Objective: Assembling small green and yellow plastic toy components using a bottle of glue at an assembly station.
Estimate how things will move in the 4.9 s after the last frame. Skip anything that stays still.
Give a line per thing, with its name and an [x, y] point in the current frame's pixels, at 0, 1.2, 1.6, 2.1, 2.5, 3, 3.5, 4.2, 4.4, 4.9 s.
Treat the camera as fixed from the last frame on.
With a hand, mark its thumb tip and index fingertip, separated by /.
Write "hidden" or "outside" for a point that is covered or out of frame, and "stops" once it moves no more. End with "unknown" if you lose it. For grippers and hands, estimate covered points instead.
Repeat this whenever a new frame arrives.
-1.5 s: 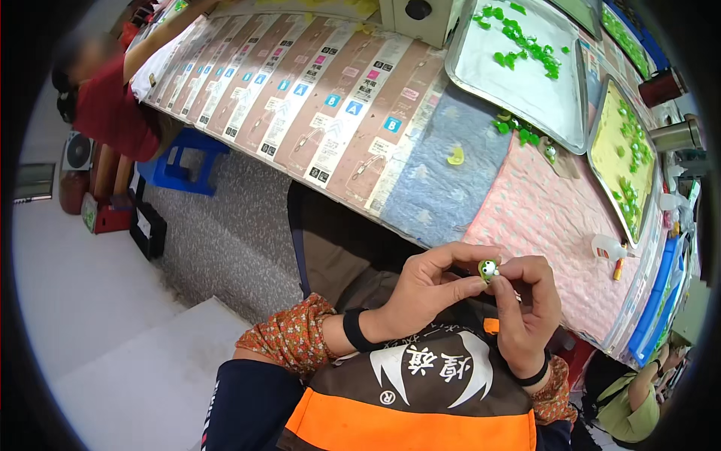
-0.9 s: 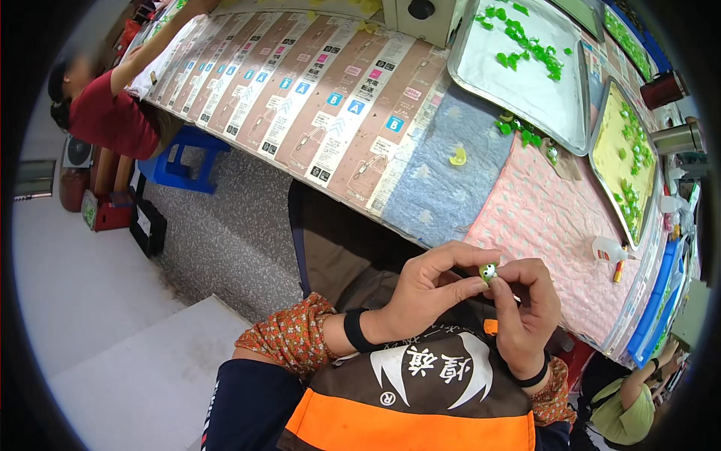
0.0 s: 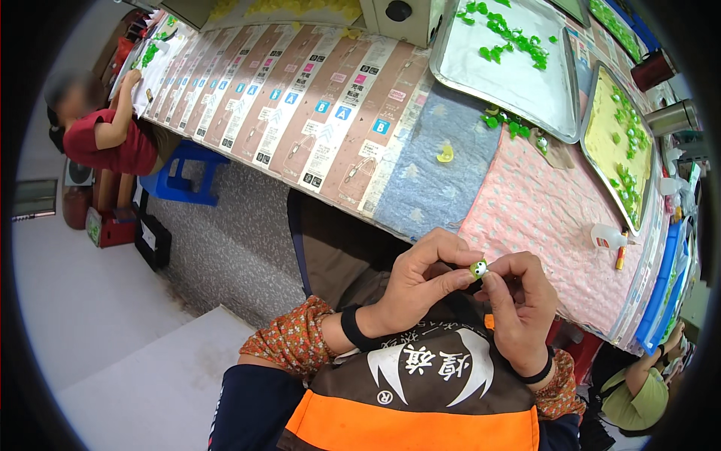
green and yellow toy figurine: [479, 269] [479, 273] [479, 276] [479, 275] [479, 275] [479, 275] [472, 281] [471, 289] [471, 291] [477, 324]
left hand: [466, 276]/[474, 257] [468, 281]/[473, 268] [469, 286]/[478, 270] [470, 281]/[490, 258] [465, 278]/[496, 264] [467, 287]/[476, 257] [467, 281]/[466, 266] [466, 283]/[463, 274] [465, 286]/[462, 274] [491, 308]/[490, 308]
right hand: [492, 275]/[495, 271] [490, 277]/[494, 275] [490, 279]/[494, 277] [493, 275]/[496, 262] [491, 280]/[482, 261] [487, 282]/[483, 268] [479, 289]/[478, 275] [478, 294]/[479, 288] [478, 296]/[479, 290] [436, 339]/[432, 341]

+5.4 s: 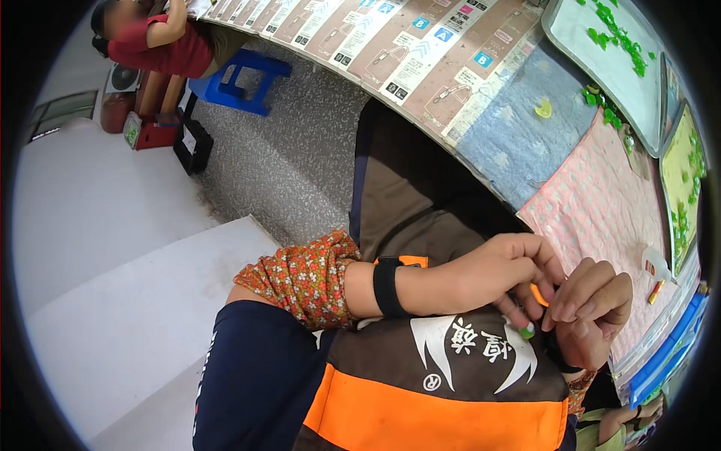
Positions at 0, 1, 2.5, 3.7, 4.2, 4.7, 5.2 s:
left hand: [538, 274]/[554, 280] [451, 215]/[455, 205] [470, 229]/[489, 222] [463, 204]/[470, 201] [444, 150]/[461, 144] [440, 119]/[437, 118] [499, 110]/[499, 108]
right hand: [579, 321]/[588, 309] [619, 253]/[618, 239] [628, 201]/[626, 200] [614, 188]/[608, 194] [609, 186]/[603, 193] [601, 204]/[594, 210] [599, 239]/[590, 237]

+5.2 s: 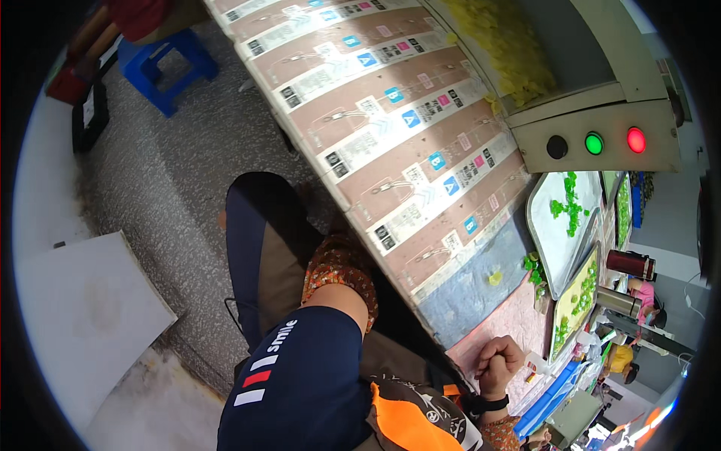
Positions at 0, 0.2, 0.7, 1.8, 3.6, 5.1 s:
green and yellow toy figurine: hidden hidden hidden [440, 387] [465, 376] [520, 368]
left hand: [413, 205]/[412, 202] [420, 216]/[419, 213] [413, 232]/[416, 227] [439, 390]/[446, 374] [462, 378]/[465, 370] [522, 361]/[513, 364]
right hand: [494, 354]/[487, 355] [492, 360]/[486, 360] [492, 359]/[484, 361] [457, 399]/[460, 387] [464, 383]/[466, 378] [523, 372]/[531, 367]

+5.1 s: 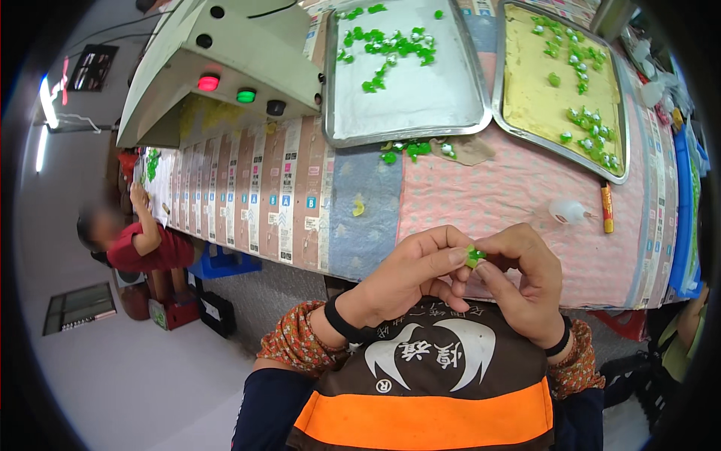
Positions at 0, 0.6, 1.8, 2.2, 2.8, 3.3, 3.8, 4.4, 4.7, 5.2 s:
green and yellow toy figurine: [474, 257] [482, 252] [415, 261] [407, 264] [588, 204] [606, 159] hidden hidden hidden hidden
yellow plastic shell piece: [358, 207] [358, 207] [358, 207] [358, 207] [358, 207] [358, 207] [358, 207] [381, 236] [393, 251] [413, 276]
white glue bottle: [567, 211] [567, 211] [567, 211] [567, 211] [567, 211] [567, 211] [570, 212] [485, 269] [433, 268] [435, 263]
left hand: [461, 250]/[471, 255] [470, 264]/[473, 238] [409, 267]/[417, 248] [399, 262]/[410, 252] [419, 276]/[431, 265] [373, 229]/[382, 239] [329, 187]/[331, 173] [378, 233]/[379, 227] [411, 269]/[420, 257] [404, 276]/[422, 262]
right hand: [489, 259]/[490, 246] [493, 256]/[495, 244] [426, 270]/[426, 266] [424, 274]/[420, 271] [593, 217]/[603, 216] [616, 161]/[616, 158] [567, 218]/[573, 191] [476, 273]/[486, 246] [415, 276]/[433, 255] [420, 268]/[435, 256]

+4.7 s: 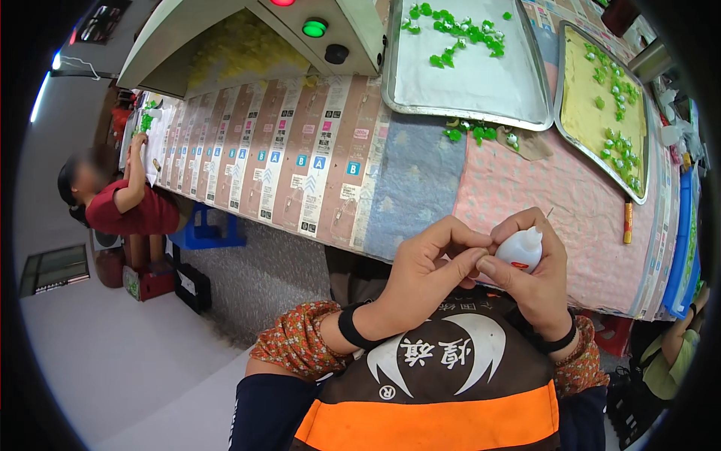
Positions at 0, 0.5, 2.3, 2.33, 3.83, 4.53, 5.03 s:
yellow plastic shell piece: [455, 232] [474, 262] [459, 247] [459, 247] [449, 239] [445, 234] [446, 233]
white glue bottle: [519, 250] [512, 247] [511, 291] [511, 291] [525, 295] [498, 293] [496, 291]
left hand: [477, 253]/[482, 242] [463, 260]/[478, 249] [443, 243]/[467, 239] [444, 243]/[466, 240] [435, 241]/[458, 226] [434, 241]/[450, 222] [431, 238]/[448, 224]
right hand: [485, 260]/[504, 240] [483, 254]/[501, 242] [497, 297]/[508, 271] [496, 296]/[508, 270] [511, 302]/[530, 270] [483, 297]/[498, 273] [482, 296]/[494, 272]

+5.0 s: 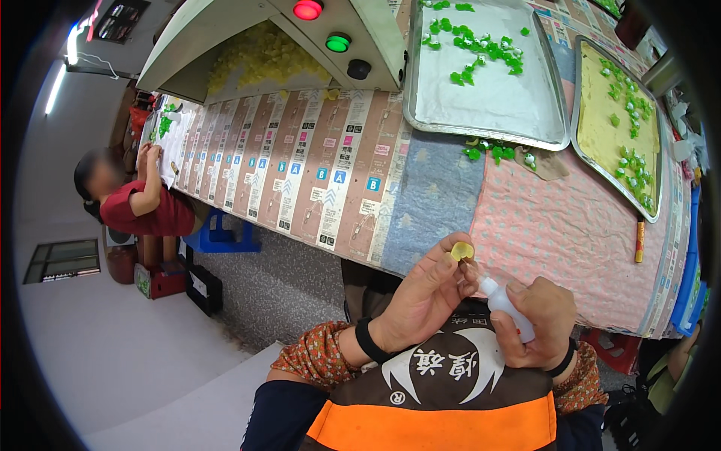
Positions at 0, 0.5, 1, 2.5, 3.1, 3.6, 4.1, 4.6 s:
yellow plastic shell piece: [462, 251] [464, 249] [462, 247] [465, 253] [465, 256] [452, 268] [463, 266] [456, 257]
white glue bottle: [508, 310] [509, 307] [509, 307] [611, 241] [620, 234] [615, 238] stops
left hand: [447, 256]/[464, 242] [450, 257]/[463, 239] [450, 256]/[461, 237] [449, 256]/[472, 244] [448, 257]/[471, 249] [436, 230]/[470, 230] [436, 227]/[472, 214] [439, 231]/[469, 220]
right hand: [494, 314]/[508, 291] [497, 310]/[510, 280] [497, 310]/[512, 280] [612, 244]/[620, 220] [615, 239]/[624, 219] [642, 272]/[672, 243] [477, 280]/[470, 247] [482, 281]/[470, 246]

